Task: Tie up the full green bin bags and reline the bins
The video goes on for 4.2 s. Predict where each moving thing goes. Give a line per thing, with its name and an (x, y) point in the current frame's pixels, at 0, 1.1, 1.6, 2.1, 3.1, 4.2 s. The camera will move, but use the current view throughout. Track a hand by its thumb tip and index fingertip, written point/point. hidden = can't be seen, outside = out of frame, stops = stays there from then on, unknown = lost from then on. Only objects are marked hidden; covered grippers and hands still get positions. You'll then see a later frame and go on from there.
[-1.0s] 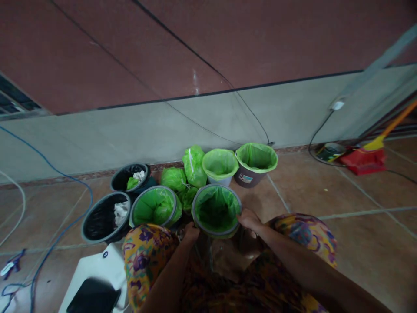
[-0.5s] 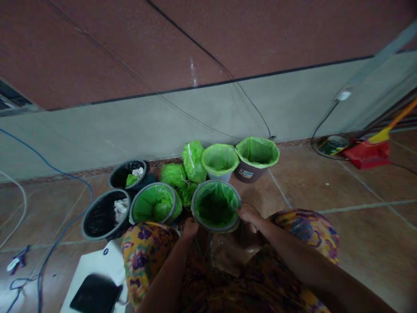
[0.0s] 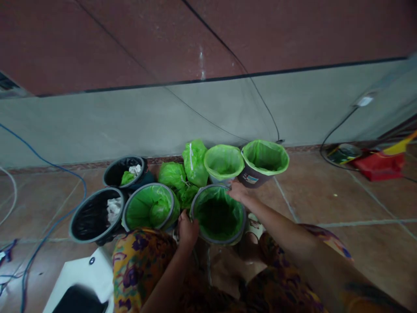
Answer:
left hand: (195, 218)/(188, 209) (210, 190)/(210, 188) (209, 192)/(209, 185) (211, 189)/(210, 188) (205, 191)/(204, 187) (194, 223)/(196, 225)

